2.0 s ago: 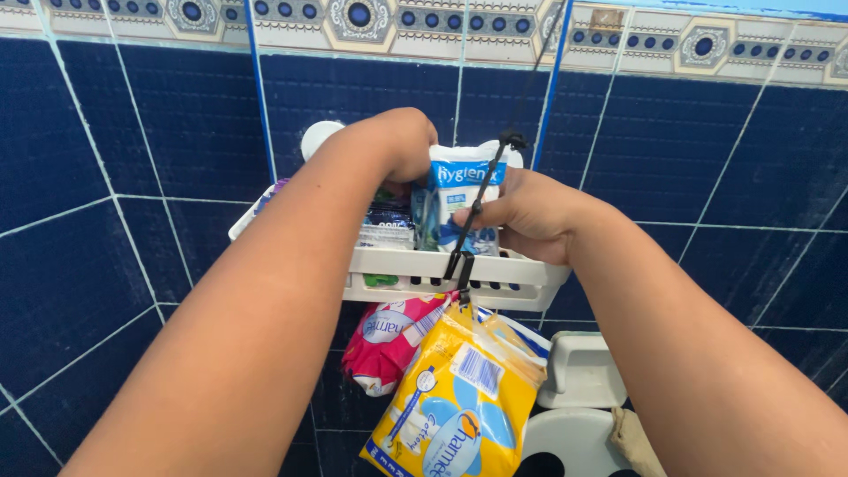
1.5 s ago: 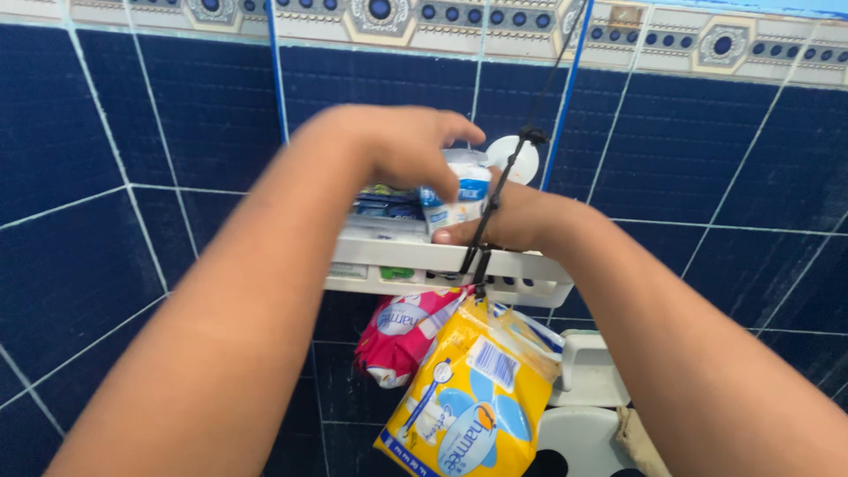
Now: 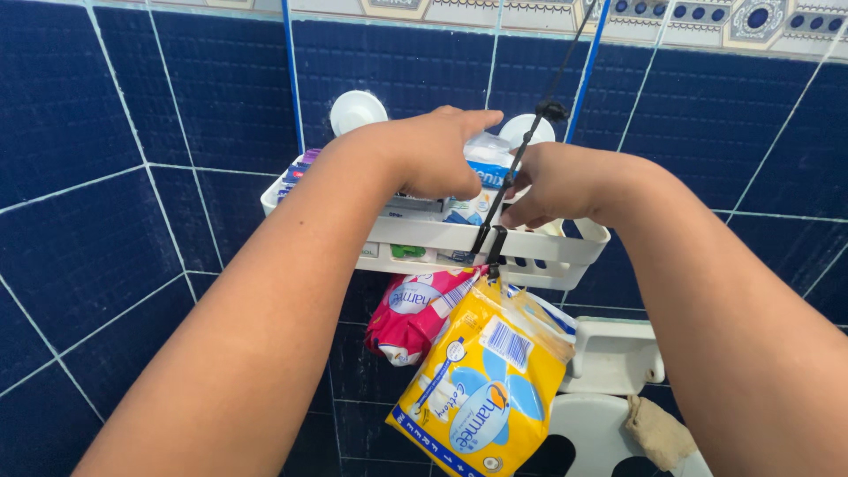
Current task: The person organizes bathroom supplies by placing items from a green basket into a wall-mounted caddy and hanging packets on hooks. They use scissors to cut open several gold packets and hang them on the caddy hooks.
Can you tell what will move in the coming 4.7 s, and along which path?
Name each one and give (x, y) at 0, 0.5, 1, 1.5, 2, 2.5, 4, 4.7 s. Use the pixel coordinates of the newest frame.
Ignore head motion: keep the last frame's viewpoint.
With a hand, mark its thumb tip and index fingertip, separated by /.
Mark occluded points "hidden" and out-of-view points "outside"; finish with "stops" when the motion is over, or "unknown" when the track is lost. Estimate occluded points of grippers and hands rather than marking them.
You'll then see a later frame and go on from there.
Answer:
left hand: (465, 193)/(494, 112) (525, 94)/(534, 30) (763, 297)/(759, 280) outside outside outside outside outside
right hand: (505, 223)/(501, 198) (563, 163)/(567, 141) (721, 296)/(701, 266) outside outside outside outside outside

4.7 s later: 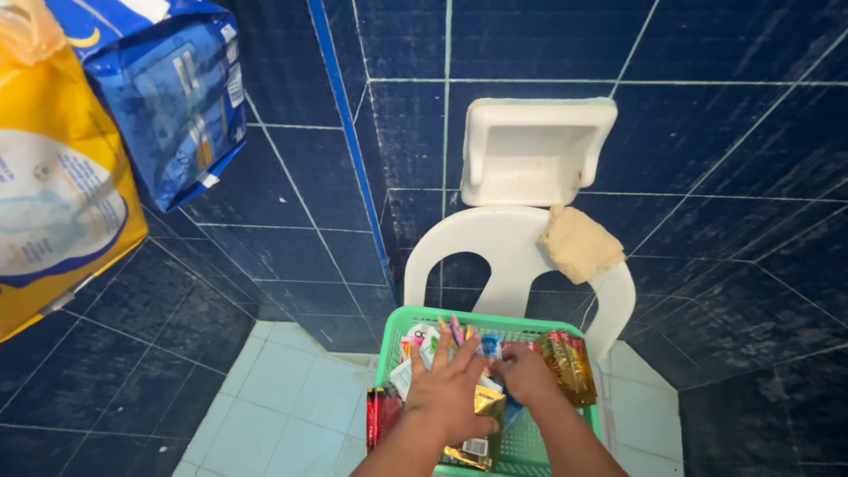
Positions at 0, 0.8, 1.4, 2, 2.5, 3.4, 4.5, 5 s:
blue Hygienix sachet: (490, 348) (521, 347) (556, 341) (555, 336) (526, 296) (453, 287) hidden hidden
blue Hygienix sachet with white back: hidden hidden hidden (481, 344) (467, 311) (425, 281) hidden hidden
white Gard sachets: (413, 371) (430, 373) (445, 409) (445, 409) (445, 409) (445, 409) hidden hidden
pink and yellow Dove sachets: (460, 334) (473, 338) (507, 369) (507, 369) (507, 369) (507, 369) hidden hidden
left hand: (490, 434)/(481, 360) (522, 427)/(500, 349) (543, 391)/(520, 322) (466, 320)/(478, 308) (447, 256)/(506, 264) (443, 177)/(485, 181) unknown
right hand: (491, 360)/(503, 346) (524, 348)/(541, 335) (561, 338)/(563, 329) (574, 302)/(556, 304) (559, 238)/(530, 240) (468, 203)/(472, 190) unknown

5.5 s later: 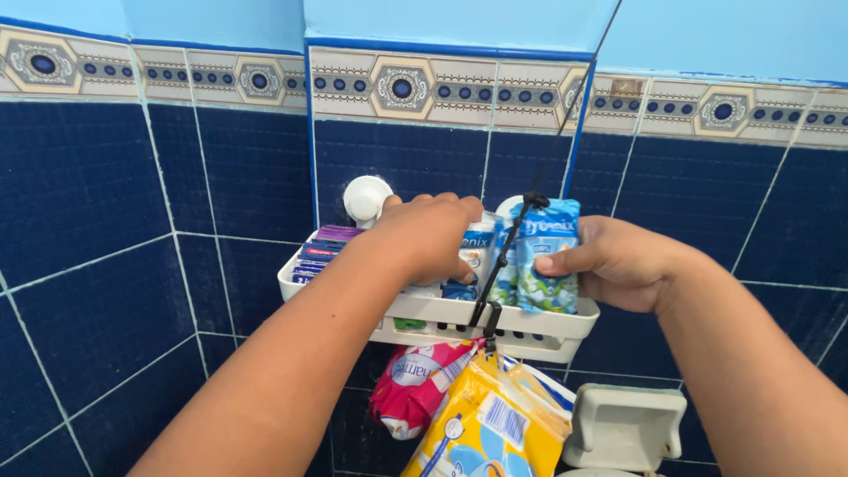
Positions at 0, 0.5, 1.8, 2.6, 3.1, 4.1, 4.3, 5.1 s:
blue Hygienix sachet: (547, 256) (520, 255) (522, 256) (530, 241) (530, 218) (499, 217) (494, 214) (488, 216)
blue Hygienix sachet with white back: (504, 262) (480, 268) (471, 281) (462, 277) (467, 272) (469, 278) (469, 278) (477, 268)
left hand: (465, 285)/(473, 222) (466, 273)/(478, 215) (475, 261)/(494, 218) (471, 243)/(466, 235) (461, 281)/(466, 253) (476, 256)/(460, 249) (483, 247)/(470, 244) (473, 253)/(461, 249)
right hand: (535, 261)/(519, 248) (512, 277)/(508, 252) (529, 272)/(538, 240) (529, 238)/(534, 212) (531, 219)/(536, 192) (501, 237)/(509, 220) stops

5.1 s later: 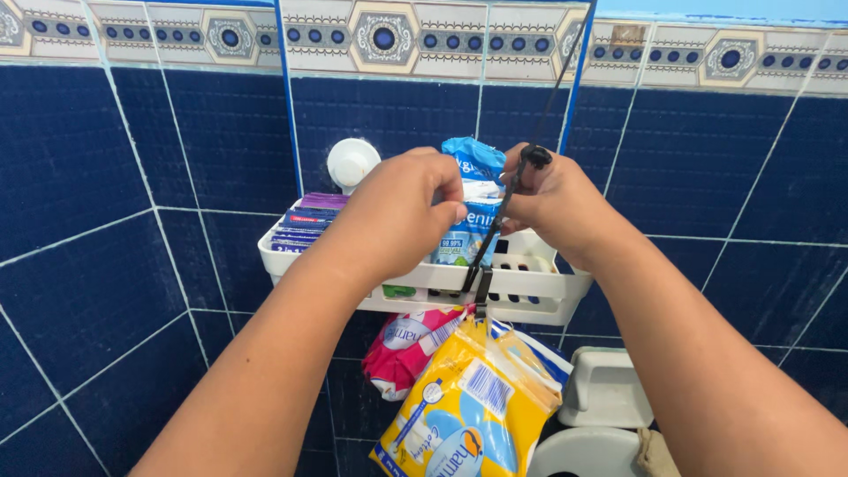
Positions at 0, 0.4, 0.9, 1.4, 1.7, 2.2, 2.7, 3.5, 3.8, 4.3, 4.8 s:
blue Hygienix sachet: (473, 170) (483, 192) (476, 190) (469, 188) stops
left hand: (462, 214)/(449, 210) (455, 215)/(440, 211) (470, 207)/(472, 177) (477, 201)/(462, 165) (468, 222)/(461, 198) (477, 190)/(463, 163) (390, 191)/(394, 167) (434, 149)/(422, 135) (464, 132)/(466, 156) (484, 83)/(432, 48) (737, 371)/(708, 334)
right hand: (492, 202)/(498, 183) (499, 234)/(499, 231) (502, 224)/(490, 224) (498, 244)/(479, 242) (504, 212)/(488, 193) (500, 203)/(475, 194) (485, 168)/(482, 152) (597, 140)/(547, 150) (568, 103)/(496, 170) (632, 96)/(541, 137) (733, 369)/(677, 369)

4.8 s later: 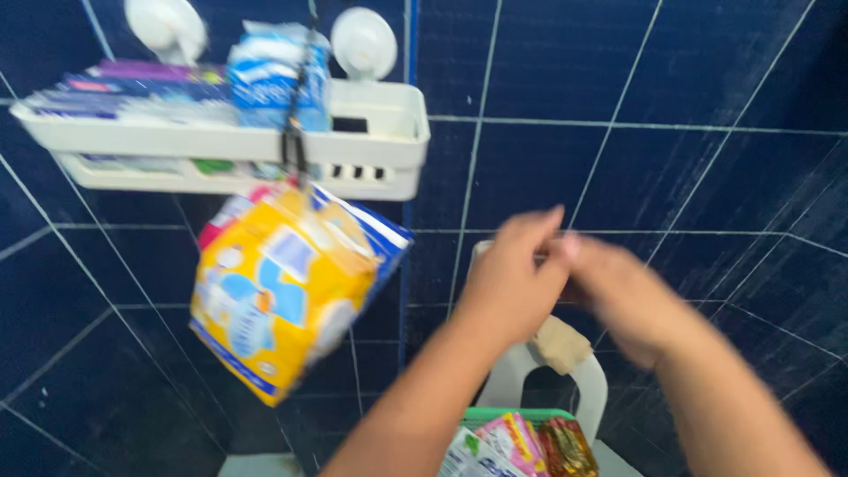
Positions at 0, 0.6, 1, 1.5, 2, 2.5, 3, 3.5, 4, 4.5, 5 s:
bunch of gold Keratin sachets: (567, 447) (562, 441) (558, 441) (580, 428) (534, 364) (560, 290) outside (397, 11) (357, 34) (349, 47) (361, 74)
left hand: (570, 244)/(555, 212) (514, 473)/(505, 454) outside/(510, 463) (559, 449)/(537, 426) (487, 349)/(529, 344) (494, 277)/(512, 257) (520, 122)/(429, 67) outside (380, 146)/(381, 141) (370, 162)/(377, 140) (382, 155)/(384, 153)
right hand: (570, 243)/(532, 252) (566, 450)/(572, 427) (552, 455)/(564, 429) (593, 430)/(598, 410) (557, 363)/(545, 331) (548, 310)/(554, 259) (524, 15)/(490, 3) (392, 33)/(407, 12) (362, 71)/(365, 37) (352, 86)/(346, 50) (365, 76)/(361, 44)

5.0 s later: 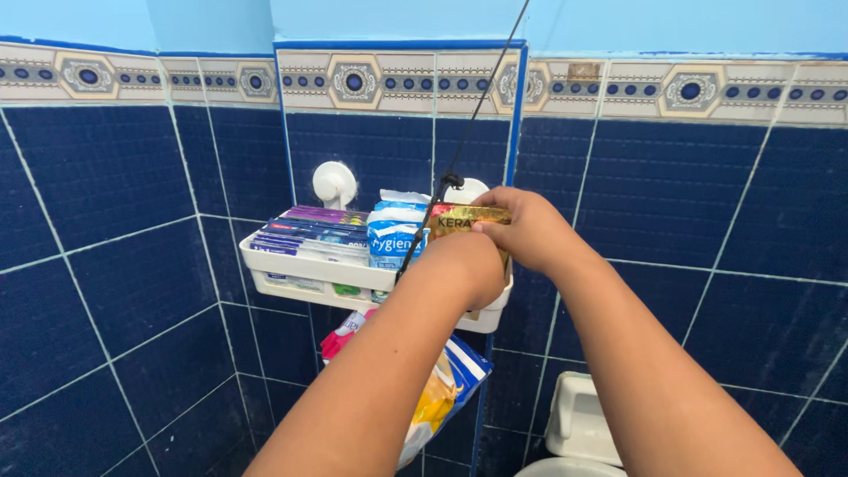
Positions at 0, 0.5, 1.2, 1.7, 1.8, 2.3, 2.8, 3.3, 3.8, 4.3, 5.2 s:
bunch of gold Keratin sachets: (468, 228) (460, 224) (466, 223) (455, 235) (454, 231) (462, 239) (465, 243) (467, 242) (452, 247) stops
left hand: (476, 287)/(479, 284) (478, 275)/(479, 263) (484, 267)/(489, 260) (449, 338)/(456, 313) (454, 342)/(457, 317) (462, 328)/(459, 321) (461, 327)/(461, 319) (465, 330)/(467, 315) (600, 459)/(597, 443) outside outside
right hand: (471, 229)/(471, 206) (471, 237)/(485, 211) (482, 230)/(490, 201) (459, 268)/(444, 267) (452, 274)/(433, 272) (452, 239)/(452, 241) (468, 227)/(473, 210) (472, 225)/(484, 212) (592, 394)/(592, 396) outside outside

